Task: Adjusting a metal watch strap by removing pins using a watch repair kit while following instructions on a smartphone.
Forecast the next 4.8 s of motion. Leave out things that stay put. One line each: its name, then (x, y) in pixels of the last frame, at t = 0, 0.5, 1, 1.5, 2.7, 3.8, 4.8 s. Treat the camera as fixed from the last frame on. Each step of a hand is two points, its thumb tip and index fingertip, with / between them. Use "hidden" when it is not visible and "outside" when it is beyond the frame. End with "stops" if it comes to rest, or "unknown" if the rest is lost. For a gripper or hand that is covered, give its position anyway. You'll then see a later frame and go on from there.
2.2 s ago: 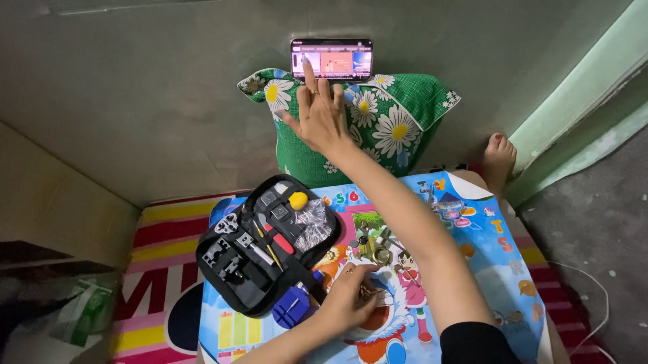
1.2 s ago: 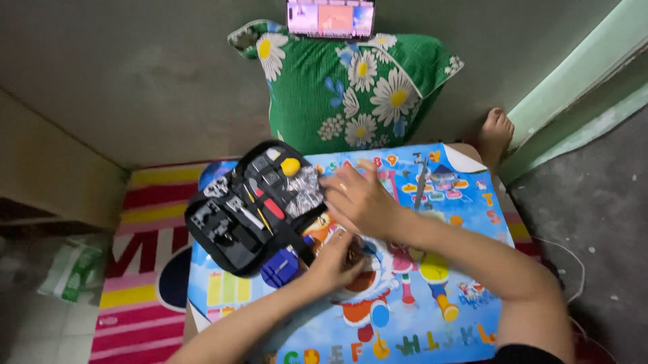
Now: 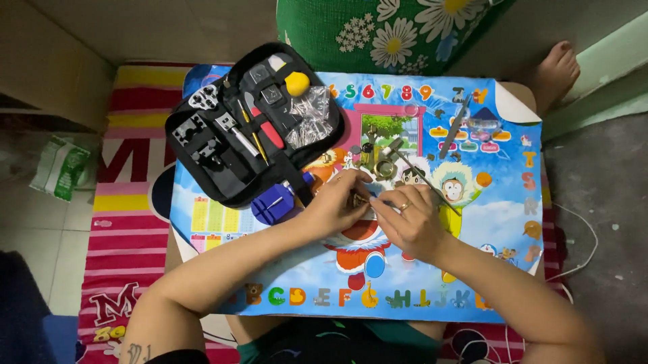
small watch hammer: (420, 175) (420, 175) (420, 175) (420, 175) (414, 218) (425, 170) (440, 182)
thin metal pin punch: (382, 202) hidden hidden hidden (367, 203) hidden (378, 195)
right hand: (376, 206)/(372, 204) (381, 200)/(377, 200) (380, 207)/(380, 201) (385, 206)/(386, 202) (433, 222)/(423, 215) (415, 184)/(408, 185) (382, 193)/(378, 195)

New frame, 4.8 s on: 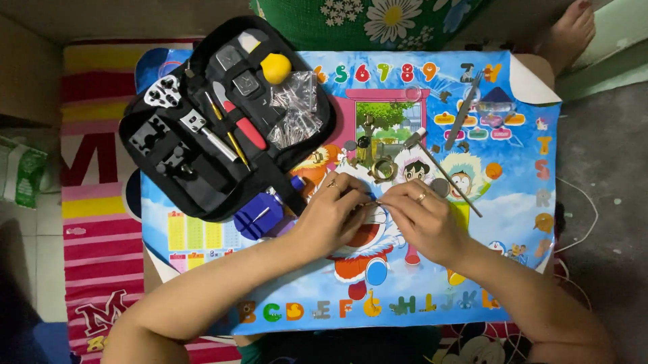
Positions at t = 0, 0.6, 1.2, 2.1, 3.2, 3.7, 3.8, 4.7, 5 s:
thin metal pin punch: (381, 203) (389, 204) (393, 207) hidden hidden (408, 184) stops
left hand: (368, 207)/(367, 203) (373, 205)/(371, 201) (372, 204)/(375, 203) (369, 196)/(372, 182) (370, 201)/(366, 194) (369, 203)/(367, 202) stops
right hand: (385, 200)/(380, 203) (384, 203)/(380, 196) (386, 207)/(385, 200) (380, 211)/(384, 192) (377, 220)/(378, 207) (416, 161)/(408, 155) (417, 164)/(412, 161) (414, 166)/(418, 160) (410, 178)/(415, 179)

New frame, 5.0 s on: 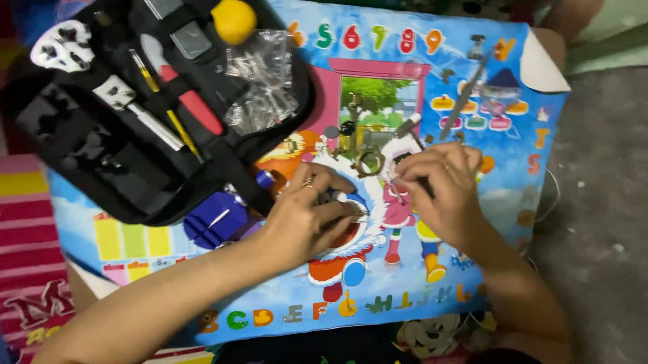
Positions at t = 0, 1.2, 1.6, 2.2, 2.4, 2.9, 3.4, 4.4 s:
thin metal pin punch: (399, 188) (364, 212) (366, 209) (356, 204) (354, 205) (363, 207) (373, 217) (365, 217)
right hand: (401, 178)/(407, 181) (371, 214)/(366, 217) (369, 213)/(364, 219) (370, 209)/(362, 215) (371, 218)/(358, 221) (361, 220)/(360, 211) (377, 215)/(385, 210) (366, 220)/(361, 226)

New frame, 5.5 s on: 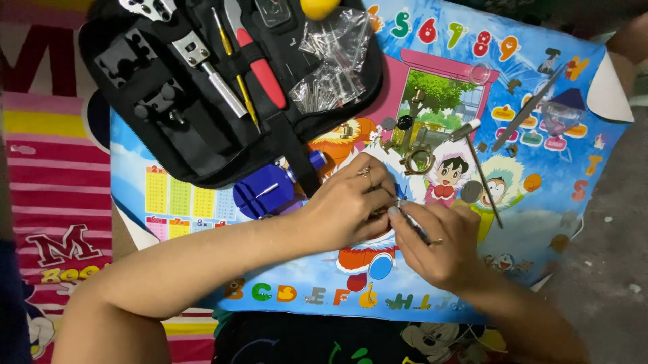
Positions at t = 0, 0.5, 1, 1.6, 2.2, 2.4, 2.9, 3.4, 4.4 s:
metal watch strap: (391, 207) (374, 199) (375, 201) (376, 201) (377, 202) (379, 202) (374, 196) (373, 195) (380, 202)
small watch hammer: (484, 179) (484, 177) (462, 228) (445, 229) (471, 232) (498, 220) (489, 207) (496, 230) (496, 230)
thin metal pin punch: (415, 225) (384, 183) (387, 192) (390, 194) (391, 193) (392, 191) (394, 186) (394, 182) hidden
left hand: (395, 211)/(389, 208) (391, 193)/(379, 192) (393, 198)/(384, 194) (394, 196)/(386, 194) (391, 196)/(387, 194) (393, 198)/(391, 193) (395, 189)/(398, 185) (403, 198)/(390, 187) (410, 208)/(399, 205)
right hand: (399, 222)/(393, 214) (495, 181)/(493, 176) (469, 235)/(457, 218) (453, 239)/(455, 226) (471, 236)/(470, 235) (489, 221)/(498, 218) (486, 215)/(476, 200) (412, 257)/(398, 251) (439, 236)/(433, 236)

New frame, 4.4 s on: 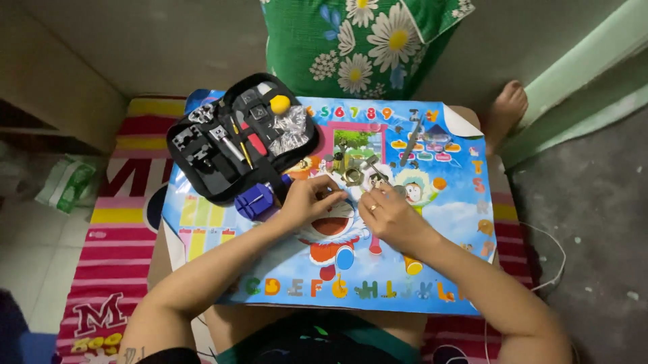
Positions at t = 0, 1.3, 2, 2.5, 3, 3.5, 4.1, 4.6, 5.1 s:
short metal strap link piece: hidden (338, 143) (336, 136) (340, 172) (339, 185) (341, 192) (336, 192) (342, 150) hidden
right hand: (365, 203)/(362, 206) (345, 148)/(344, 146) (343, 140)/(340, 139) (351, 177)/(341, 173) (350, 188)/(343, 186) (352, 195)/(346, 192) (347, 195)/(338, 192) (346, 155)/(344, 150) (346, 153)/(350, 154)

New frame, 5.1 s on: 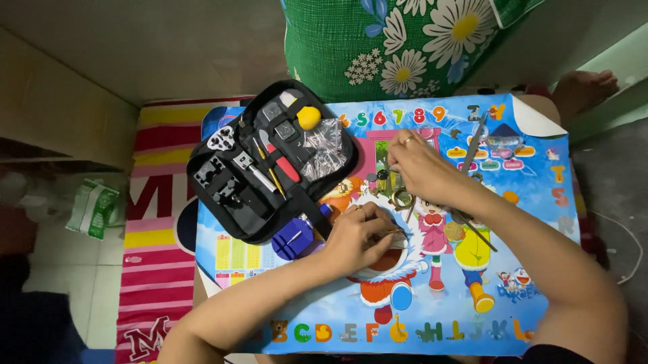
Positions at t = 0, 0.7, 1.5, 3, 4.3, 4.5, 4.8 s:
metal watch strap: (382, 236) (383, 234) (388, 235) (388, 236) (383, 232) (386, 235) (394, 231)
small watch hammer: (468, 223) (468, 223) (468, 223) (468, 223) (468, 223) (468, 223) (457, 215)
right hand: (394, 167)/(398, 169) (406, 232)/(394, 227) (415, 227)/(404, 230) (409, 231)/(398, 234) (405, 232)/(404, 238) (434, 214)/(431, 216) (449, 217)/(452, 209)

